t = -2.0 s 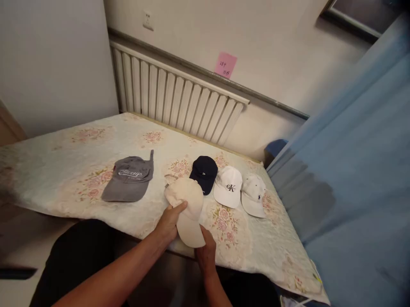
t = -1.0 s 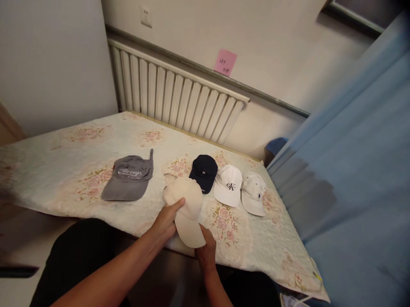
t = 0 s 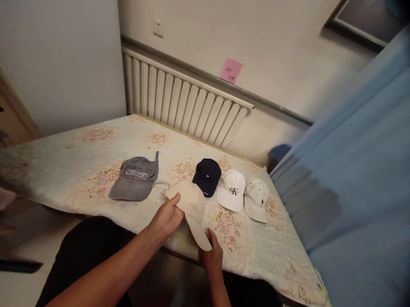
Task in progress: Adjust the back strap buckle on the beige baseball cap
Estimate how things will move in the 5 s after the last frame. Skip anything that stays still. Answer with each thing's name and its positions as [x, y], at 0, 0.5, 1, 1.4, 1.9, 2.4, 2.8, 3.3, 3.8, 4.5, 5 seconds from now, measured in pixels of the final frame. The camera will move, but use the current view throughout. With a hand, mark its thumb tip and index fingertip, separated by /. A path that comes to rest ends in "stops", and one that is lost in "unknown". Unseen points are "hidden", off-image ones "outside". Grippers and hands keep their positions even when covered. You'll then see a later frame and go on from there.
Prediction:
beige baseball cap: [191, 207] [196, 205] [200, 205] [203, 207] [202, 208] [201, 210] [200, 212] [198, 214] [197, 219] stops
left hand: [181, 192]/[185, 185] [190, 196]/[195, 191] [195, 202]/[201, 197] [190, 200]/[194, 196] [197, 207]/[200, 206] [184, 228]/[185, 236] [172, 217]/[170, 217] [168, 216]/[168, 214] [167, 216]/[167, 212] [171, 215]/[170, 210] [172, 213]/[171, 209]
right hand: [206, 241]/[208, 230] [186, 256]/[187, 235] [206, 218]/[203, 204] [215, 217]/[209, 204] [204, 208]/[199, 204] [214, 203]/[211, 198] [214, 203]/[211, 197] [209, 201]/[207, 199] [180, 240]/[182, 222] [179, 239]/[174, 220] [181, 237]/[178, 230]

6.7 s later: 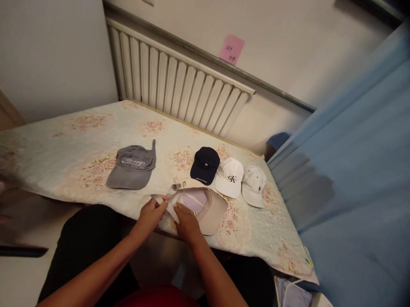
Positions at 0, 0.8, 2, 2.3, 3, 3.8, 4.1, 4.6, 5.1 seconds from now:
beige baseball cap: [197, 208] [196, 208] [198, 208] [197, 207] [196, 208] [196, 208] [191, 207] [193, 202] [187, 188]
left hand: [168, 201]/[168, 200] [162, 192]/[162, 194] [156, 189]/[157, 189] [155, 187]/[158, 189] [154, 189]/[159, 194] [154, 191]/[159, 198] [154, 191]/[159, 197] [157, 184]/[163, 190] [143, 179]/[156, 187]
right hand: [177, 222]/[173, 207] [178, 225]/[173, 210] [177, 227]/[173, 211] [171, 233]/[173, 211] [168, 218]/[167, 208] [183, 186]/[182, 188] [188, 187]/[186, 183] [200, 184]/[199, 181] [207, 178]/[206, 171]

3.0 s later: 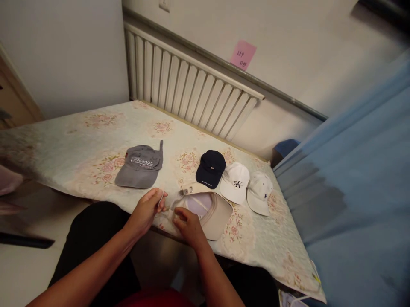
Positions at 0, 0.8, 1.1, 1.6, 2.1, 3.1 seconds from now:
beige baseball cap: [202, 211] [202, 212] [199, 210] [201, 206] [196, 191] [207, 190]
left hand: [163, 190]/[167, 195] [163, 192]/[167, 199] [164, 192]/[168, 199] [168, 186]/[173, 192] [155, 180]/[166, 188] [181, 184]/[190, 182]
right hand: [175, 220]/[173, 209] [190, 189]/[189, 190] [196, 190]/[194, 186] [209, 188]/[208, 185] [217, 182]/[216, 175] [221, 202]/[221, 186]

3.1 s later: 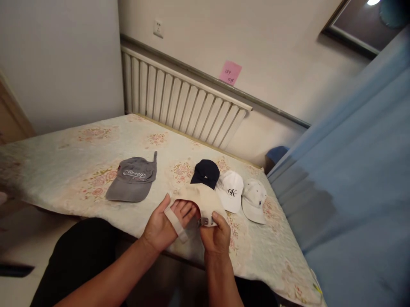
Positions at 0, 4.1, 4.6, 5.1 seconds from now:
beige baseball cap: [199, 200] [195, 231] [192, 230] [192, 225]
left hand: [173, 196]/[182, 193] [176, 213]/[188, 208] [172, 211]/[184, 211] [173, 209]/[182, 209]

